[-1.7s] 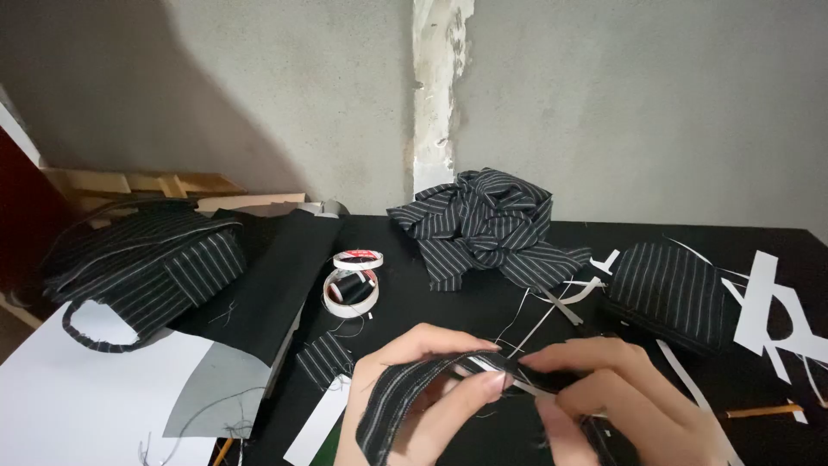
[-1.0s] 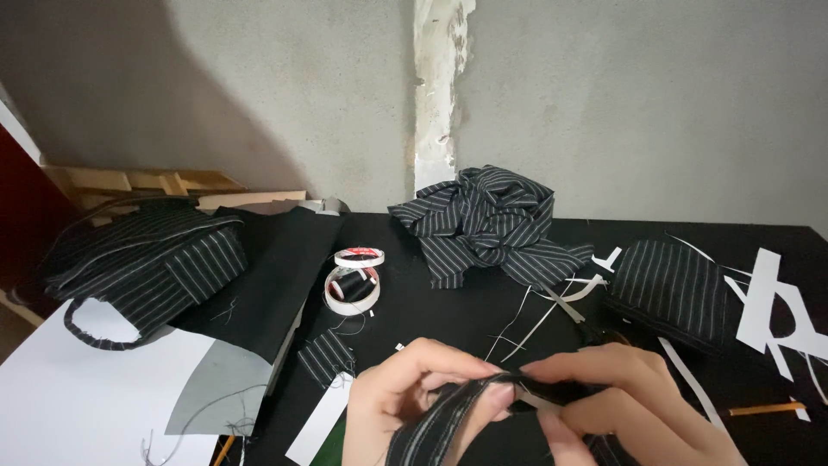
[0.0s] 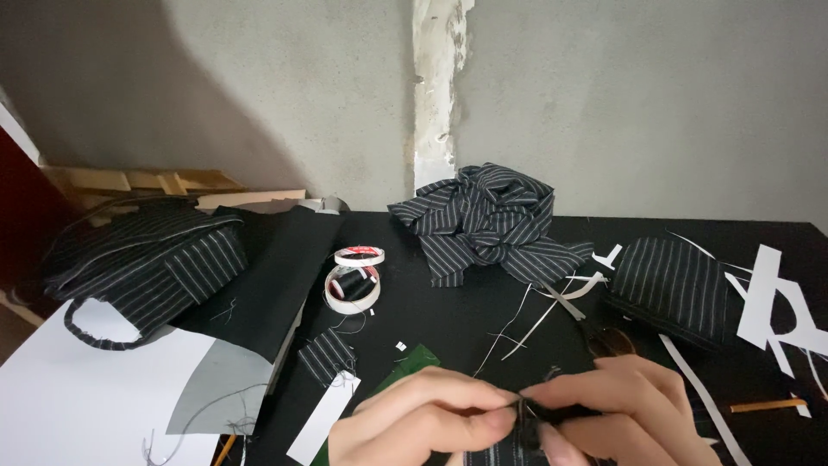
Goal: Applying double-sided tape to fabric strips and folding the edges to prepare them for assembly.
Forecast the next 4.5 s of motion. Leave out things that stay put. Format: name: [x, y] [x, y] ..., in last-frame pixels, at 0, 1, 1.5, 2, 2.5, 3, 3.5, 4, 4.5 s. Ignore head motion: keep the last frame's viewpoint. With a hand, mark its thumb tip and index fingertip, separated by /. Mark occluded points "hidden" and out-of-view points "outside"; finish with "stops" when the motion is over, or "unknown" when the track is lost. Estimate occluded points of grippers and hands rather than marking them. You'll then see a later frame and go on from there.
pinstriped fabric strip with white tape: [520, 425] [529, 403] [512, 404] [511, 390] [485, 399] [484, 400] [484, 407] [480, 405] [450, 401]
left hand: [500, 431]/[525, 426] [514, 424]/[518, 422] [486, 439]/[505, 429] [496, 436]/[499, 405] [476, 391]/[477, 401] [472, 395]/[469, 398] [471, 398]/[490, 399] [499, 403]/[486, 385] [490, 416]/[475, 378]
right hand: [551, 414]/[542, 459] [543, 438]/[572, 442] [552, 444]/[519, 443] [518, 389]/[526, 420] [507, 395]/[511, 417] [509, 381]/[504, 401] [529, 384]/[534, 389] [610, 283]/[591, 307] [685, 267]/[678, 269]

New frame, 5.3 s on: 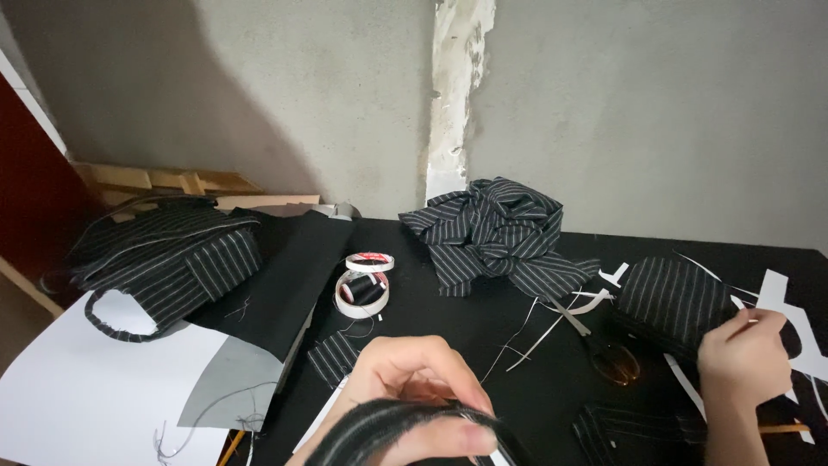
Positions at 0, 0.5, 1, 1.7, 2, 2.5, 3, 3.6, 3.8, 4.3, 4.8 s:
pinstriped fabric strip with white tape: [433, 409] [462, 418] [545, 451] [545, 451] [521, 392] [477, 383] [447, 387] [475, 389] [501, 418] [511, 442] [526, 440]
left hand: [489, 443]/[481, 413] outside/[554, 369] [512, 428]/[517, 417] [541, 413]/[557, 453] [494, 400]/[473, 408] [408, 381]/[394, 339] [368, 365]/[361, 358] [463, 455]/[462, 358] [518, 455]/[508, 400] [507, 422]/[521, 428] [526, 435]/[517, 428]
right hand: [743, 318]/[754, 321] [550, 456]/[516, 445] [590, 442]/[563, 423] [593, 435]/[612, 436] [629, 386]/[637, 386] [579, 396]/[597, 398] [565, 417]/[583, 421] [552, 428]/[563, 422] [555, 427]/[575, 429] [571, 433]/[584, 442] [580, 444]/[592, 444]

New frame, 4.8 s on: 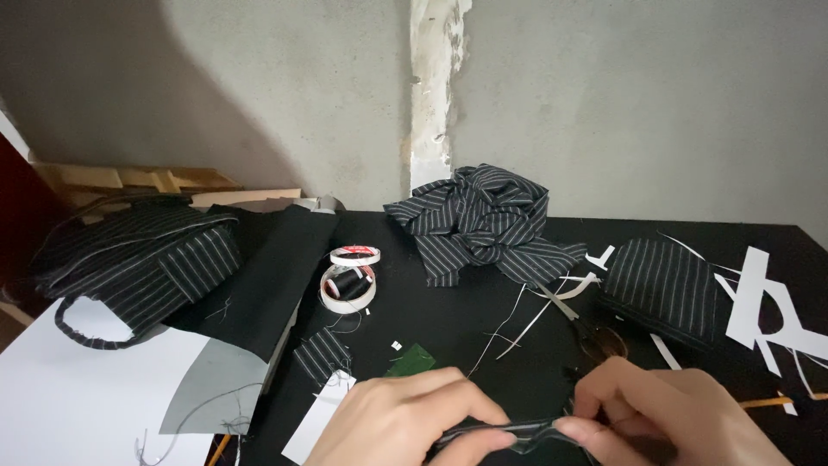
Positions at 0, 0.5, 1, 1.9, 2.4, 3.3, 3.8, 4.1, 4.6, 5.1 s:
pinstriped fabric strip with white tape: [511, 431] [497, 447] [491, 408] [469, 417] [483, 416] [494, 410] [513, 454] [542, 462] outside outside
left hand: [508, 429]/[499, 422] [499, 442]/[513, 445] [481, 403]/[473, 408] [472, 411]/[468, 408] [476, 408]/[464, 411] [459, 378]/[464, 418] [508, 430]/[498, 452] [457, 435]/[489, 465] [465, 443]/outside outside
right hand: [565, 430]/[576, 429] [564, 440]/[577, 440] [557, 410]/[533, 362] [504, 410]/outside [509, 408]/[530, 456] [523, 441]/[497, 432] [542, 449]/[519, 395] [613, 352]/[594, 360] [744, 270]/[740, 268] [745, 276]/[743, 273]

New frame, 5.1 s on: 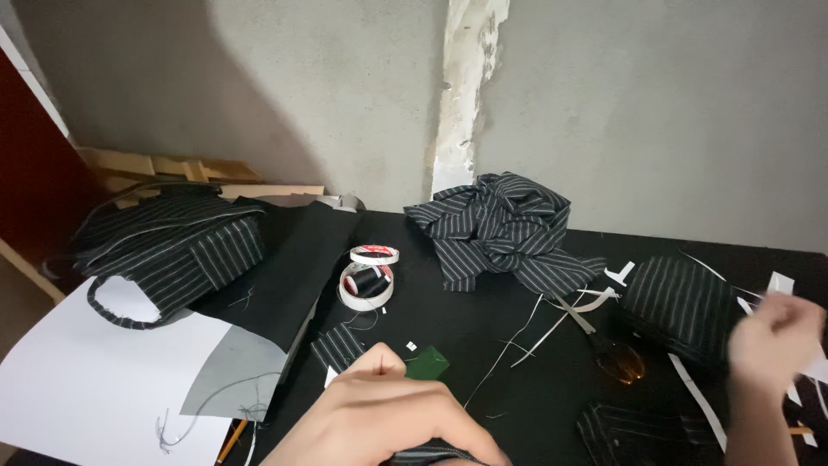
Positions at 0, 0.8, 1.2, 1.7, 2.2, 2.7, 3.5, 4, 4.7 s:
pinstriped fabric strip with white tape: [433, 453] [537, 394] [564, 405] [491, 342] [488, 344] [504, 372] [515, 384] [504, 372] [516, 387]
left hand: [483, 457]/[511, 464] [522, 365]/[514, 347] [537, 399]/[534, 364] [515, 345]/[517, 338] [518, 350]/[517, 333] [539, 379]/[531, 358] [546, 394]/[531, 376] [536, 378]/[519, 365] [546, 393]/[528, 377]
right hand: [773, 301]/[771, 297] [538, 392]/[539, 410] [559, 394]/[553, 408] [542, 358]/[542, 376] [549, 384]/[553, 399] [567, 384]/[554, 392] [563, 390]/[555, 408] [618, 444]/[587, 374] [578, 393]/[557, 395]

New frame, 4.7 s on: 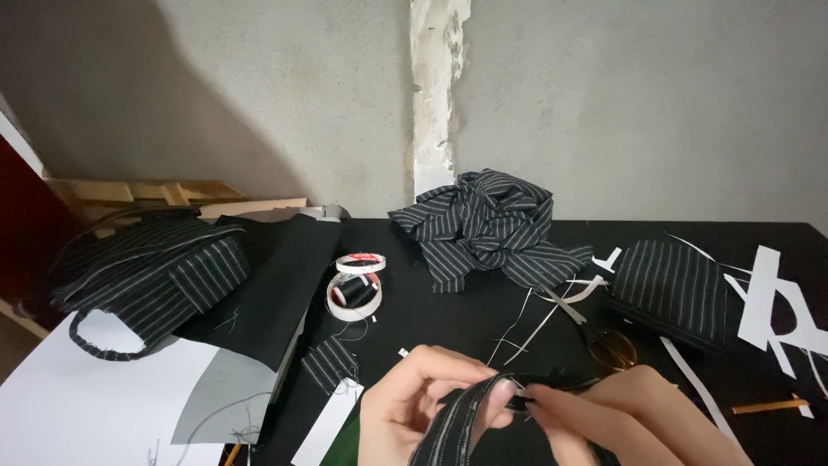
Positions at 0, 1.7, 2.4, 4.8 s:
pinstriped fabric strip with white tape: [485, 391] [562, 405] [529, 406] [431, 383]
left hand: [514, 395]/[496, 380] [528, 436]/[534, 432] [489, 424]/[507, 440] [453, 421]/[448, 376]
right hand: [546, 392]/[526, 396] [580, 435]/[588, 455] [606, 404]/[588, 381] unknown

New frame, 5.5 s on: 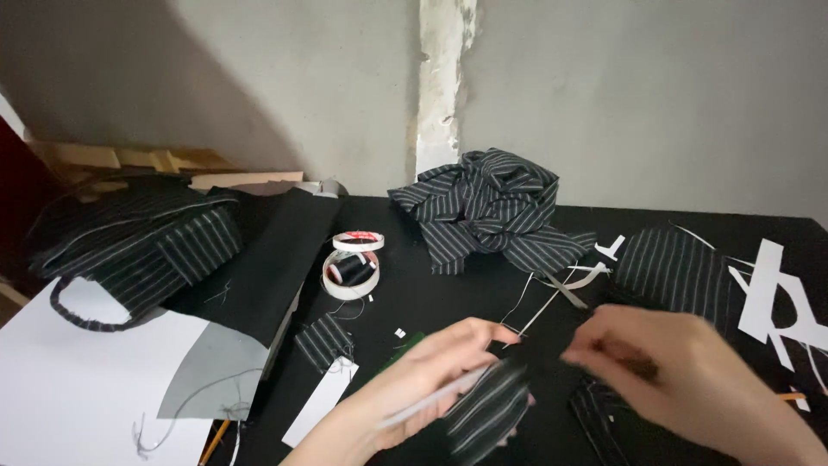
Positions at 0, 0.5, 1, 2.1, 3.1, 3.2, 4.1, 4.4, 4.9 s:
pinstriped fabric strip with white tape: [489, 408] [498, 361] [476, 367] [510, 387] [502, 406] [503, 407] [526, 389] [347, 397] [365, 381]
sewing needle with thread: hidden hidden hidden hidden [565, 390] [556, 405] [535, 387] [524, 372] [540, 359]
left hand: [490, 338]/[517, 349] [442, 361]/[424, 373] [418, 351]/[385, 349] [555, 406]/[556, 392] [523, 400]/[505, 394] [523, 399]/[502, 399] [526, 374]/[508, 412] [518, 365]/[512, 392] [513, 358]/[508, 392]
right hand: [573, 366]/[576, 365] [592, 357]/[602, 359] [572, 372]/[580, 381] [576, 398]/[582, 402] [592, 418]/[575, 386] [573, 402]/[591, 429] [557, 379]/[540, 424] [543, 391]/[530, 405] [533, 375]/[546, 375]

